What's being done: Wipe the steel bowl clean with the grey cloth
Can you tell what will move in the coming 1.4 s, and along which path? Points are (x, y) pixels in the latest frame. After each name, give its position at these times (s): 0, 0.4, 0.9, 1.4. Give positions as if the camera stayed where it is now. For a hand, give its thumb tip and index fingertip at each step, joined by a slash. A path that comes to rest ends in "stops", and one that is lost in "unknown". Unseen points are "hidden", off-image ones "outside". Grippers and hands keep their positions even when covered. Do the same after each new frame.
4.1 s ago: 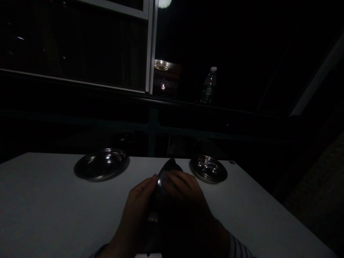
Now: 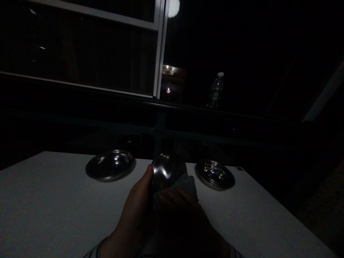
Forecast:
steel bowl: (168, 176) (172, 184) (174, 187) (175, 193)
grey cloth: (180, 189) (179, 182) (184, 182) (183, 181)
left hand: (156, 168)/(166, 175) (164, 173)/(168, 193) (165, 175)/(167, 196) (167, 178)/(166, 202)
right hand: (163, 220)/(156, 205) (180, 202)/(172, 189) (176, 205)/(170, 192) (183, 196)/(177, 183)

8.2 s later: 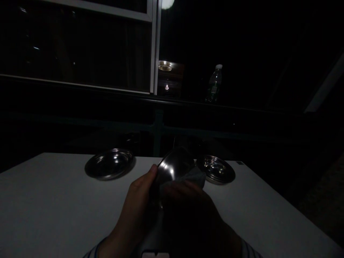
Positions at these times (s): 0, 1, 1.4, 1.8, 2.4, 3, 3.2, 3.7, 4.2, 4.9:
steel bowl: (173, 177) (174, 176) (176, 183) (174, 188) (177, 183) (174, 184) (175, 190) (175, 184) (172, 176) (172, 187)
grey cloth: hidden (187, 180) (188, 177) (182, 177) (191, 178) (187, 177) (184, 179) (181, 176) (182, 179) (179, 177)
left hand: (159, 166)/(166, 176) (163, 172)/(164, 190) (167, 175)/(163, 197) (168, 176)/(165, 197) (169, 176)/(167, 196) (167, 175)/(163, 193) (171, 176)/(169, 195) (172, 177)/(174, 184) (167, 172)/(169, 182) (166, 174)/(169, 189)

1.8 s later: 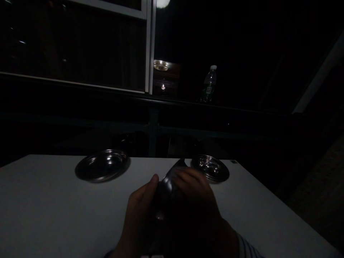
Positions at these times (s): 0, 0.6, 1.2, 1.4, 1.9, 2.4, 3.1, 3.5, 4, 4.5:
steel bowl: (168, 189) (170, 184) (168, 185) (169, 191) (169, 185) (166, 177) (166, 188) (165, 185) (164, 187) (164, 188)
grey cloth: (176, 178) (185, 178) (181, 177) (178, 180) (175, 177) (176, 180) (173, 178) stops
left hand: (161, 177)/(158, 198) (163, 178)/(161, 197) (161, 176)/(157, 195) (165, 178)/(163, 196) (166, 178)/(169, 185) (160, 173)/(163, 183) (160, 175)/(163, 190) (158, 175)/(160, 188) (155, 170)/(160, 184) (155, 171)/(160, 182)
right hand: (178, 191)/(171, 180) (167, 204)/(161, 192) (167, 207)/(161, 195) (177, 191)/(172, 180) (171, 195)/(167, 182) (159, 212)/(154, 197) (172, 195)/(167, 183) (168, 202)/(163, 187) (173, 196)/(167, 183) (174, 199)/(168, 185)

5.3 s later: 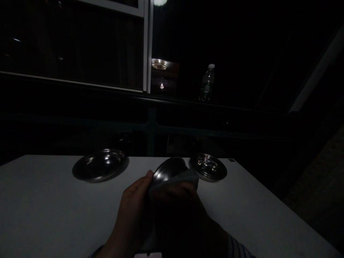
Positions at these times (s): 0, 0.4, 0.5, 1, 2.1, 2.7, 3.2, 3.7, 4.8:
steel bowl: (167, 179) (166, 189) (168, 179) (169, 181) (166, 191) (166, 178) (167, 191) (166, 192) (165, 193)
left hand: (156, 172)/(158, 186) (158, 175)/(159, 189) (158, 175)/(157, 190) (159, 176)/(155, 195) (161, 171)/(163, 191) (158, 172)/(158, 193) (161, 175)/(157, 198) unknown
right hand: (163, 209)/(157, 196) (177, 191)/(172, 178) (165, 213)/(158, 196) (161, 212)/(155, 197) (177, 185)/(172, 173) (161, 207)/(155, 193) (168, 202)/(164, 185) (171, 198)/(165, 185) (175, 191)/(169, 179)

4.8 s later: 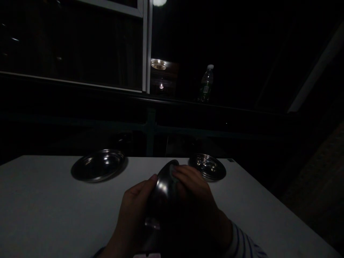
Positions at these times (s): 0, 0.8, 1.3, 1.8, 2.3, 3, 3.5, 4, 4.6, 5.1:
steel bowl: (163, 193) (161, 193) (159, 189) (161, 196) (165, 182) (166, 191) (165, 191) (168, 181) (167, 191) (168, 189)
grey cloth: (174, 178) (178, 176) (176, 178) (174, 179) (172, 180) (177, 178) (175, 177) (181, 184) (177, 179) (188, 176)
left hand: (159, 175)/(159, 192) (158, 174)/(159, 190) (155, 172)/(157, 188) (155, 171)/(158, 186) (159, 172)/(164, 181) (158, 174)/(161, 188) (158, 173)/(160, 189) (157, 173)/(158, 190) (156, 175)/(155, 198) (156, 172)/(162, 187)
right hand: (174, 191)/(167, 179) (170, 202)/(163, 191) (160, 210)/(155, 198) (176, 188)/(169, 177) (173, 191)/(168, 181) (180, 185)/(173, 175) (172, 197)/(166, 186) (160, 207)/(156, 201) (178, 189)/(172, 179) (191, 173)/(182, 165)

